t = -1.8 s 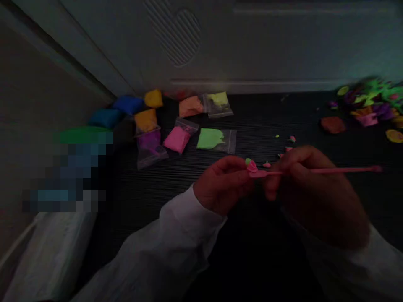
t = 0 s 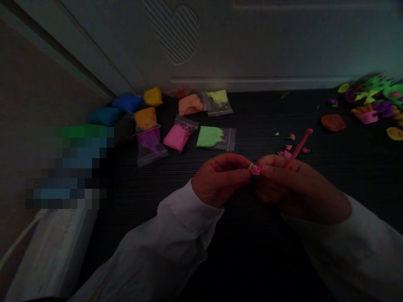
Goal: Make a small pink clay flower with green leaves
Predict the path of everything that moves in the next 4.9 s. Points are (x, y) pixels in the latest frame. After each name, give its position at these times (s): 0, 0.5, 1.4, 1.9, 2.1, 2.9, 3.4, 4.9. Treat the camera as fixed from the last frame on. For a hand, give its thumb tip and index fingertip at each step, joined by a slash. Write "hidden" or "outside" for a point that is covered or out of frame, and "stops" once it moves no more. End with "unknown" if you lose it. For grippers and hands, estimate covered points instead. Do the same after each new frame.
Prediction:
thin pink ball-tipped sculpting tool: (295, 155) (296, 153) (318, 164) (346, 168) (337, 171) (340, 171) stops
left hand: (253, 175)/(248, 166) (245, 165)/(245, 154) (221, 146)/(224, 146) (225, 153)/(221, 149) (226, 152)/(222, 148) (213, 147)/(213, 143) (219, 146)/(216, 142) (263, 152)/(267, 150)
right hand: (260, 168)/(263, 175) (265, 162)/(261, 165) (296, 165)/(278, 151) (345, 166)/(330, 158) (331, 169)/(320, 156) (369, 169)/(367, 156) (376, 162)/(367, 146) (355, 125)/(342, 118)

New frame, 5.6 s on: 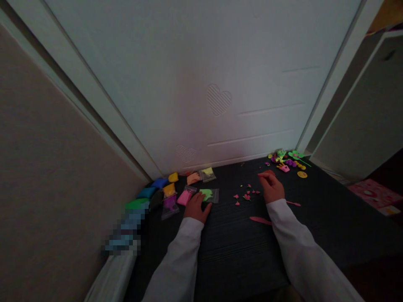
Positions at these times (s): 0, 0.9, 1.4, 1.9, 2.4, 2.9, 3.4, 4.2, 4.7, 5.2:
clear zip bag of pink clay: (185, 197) (205, 198) (207, 204) (215, 191) (214, 195) (209, 196) (210, 198) (208, 200) (211, 202) (211, 202)
left hand: (212, 204)/(208, 196) (196, 193)/(200, 191) (200, 195)/(200, 193) (217, 204)/(215, 200) (214, 203)/(217, 204) (213, 206)/(216, 209) (213, 207)/(214, 212) (206, 197)/(206, 194) (210, 200)/(211, 196) (211, 200)/(212, 197)
right hand: (261, 177)/(259, 176) (245, 185)/(241, 178) (219, 201)/(217, 205) (220, 203)/(219, 203) (217, 205)/(218, 207) (217, 205)/(216, 207) (221, 199)/(222, 200) (216, 207)/(213, 195) (220, 204)/(215, 197) (218, 206)/(215, 200)

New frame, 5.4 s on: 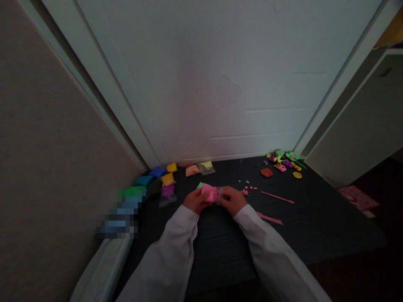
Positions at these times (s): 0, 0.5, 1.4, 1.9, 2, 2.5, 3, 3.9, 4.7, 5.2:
clear zip bag of pink clay: (210, 194) (210, 194) (208, 193) (207, 192) (204, 190) (193, 185) (211, 194) (207, 190) (202, 187) (181, 188)
small pinch of pink clay: hidden hidden hidden hidden (224, 186) (228, 187) (222, 189) (221, 192) stops
left hand: (211, 193)/(211, 189) (211, 192)/(211, 189) (208, 191)/(208, 187) (209, 191)/(208, 188) (204, 189)/(204, 186) (193, 185)/(193, 183) (213, 198)/(211, 190) (210, 193)/(208, 186) (201, 188)/(200, 182) (186, 185)/(172, 181)
right hand: (216, 199)/(213, 194) (216, 199)/(213, 196) (216, 199)/(213, 192) (220, 193)/(219, 192) (226, 186)/(225, 185) (229, 183)/(228, 180) (221, 191)/(220, 189) (219, 193)/(218, 192) (218, 196)/(219, 193) (221, 190)/(219, 190)

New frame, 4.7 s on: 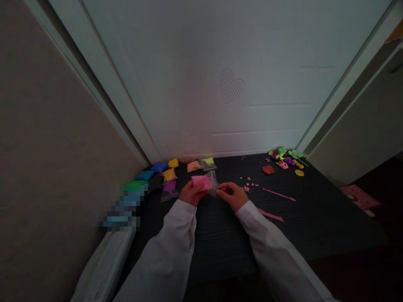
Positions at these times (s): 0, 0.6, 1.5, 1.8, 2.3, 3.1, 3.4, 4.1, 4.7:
clear zip bag of pink clay: (203, 183) (183, 183) (186, 185) stops
small pinch of pink clay: (220, 190) (221, 188) (230, 220) (228, 218) (226, 220) (226, 217) (227, 224) (220, 200) (217, 204)
left hand: (203, 183)/(201, 178) (187, 181)/(173, 177) (182, 207)/(169, 197) (183, 211)/(173, 199) (184, 214)/(178, 203) (188, 215)/(186, 206) (189, 217)/(186, 208) (219, 200)/(221, 202) (215, 203)/(216, 204)
right hand: (219, 192)/(220, 189) (223, 187)/(220, 186) (228, 219)/(232, 217) (226, 223)/(226, 217) (227, 226)/(225, 220) (227, 224)/(223, 216) (228, 221)/(226, 224) (223, 203)/(217, 199) (219, 207)/(216, 209)

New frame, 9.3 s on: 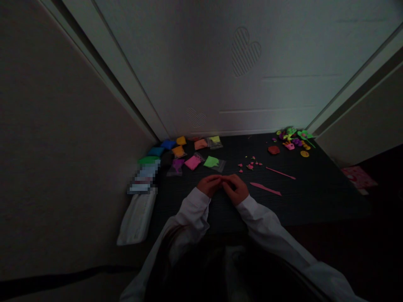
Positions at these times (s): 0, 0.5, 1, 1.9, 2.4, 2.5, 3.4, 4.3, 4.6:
left hand: (222, 181)/(222, 177) (217, 174)/(217, 182) (220, 179)/(223, 176) (220, 178)/(221, 176) (218, 176)/(218, 179) (218, 175)/(218, 179) (220, 182)/(217, 182) (219, 180)/(219, 182) (217, 176)/(220, 181)

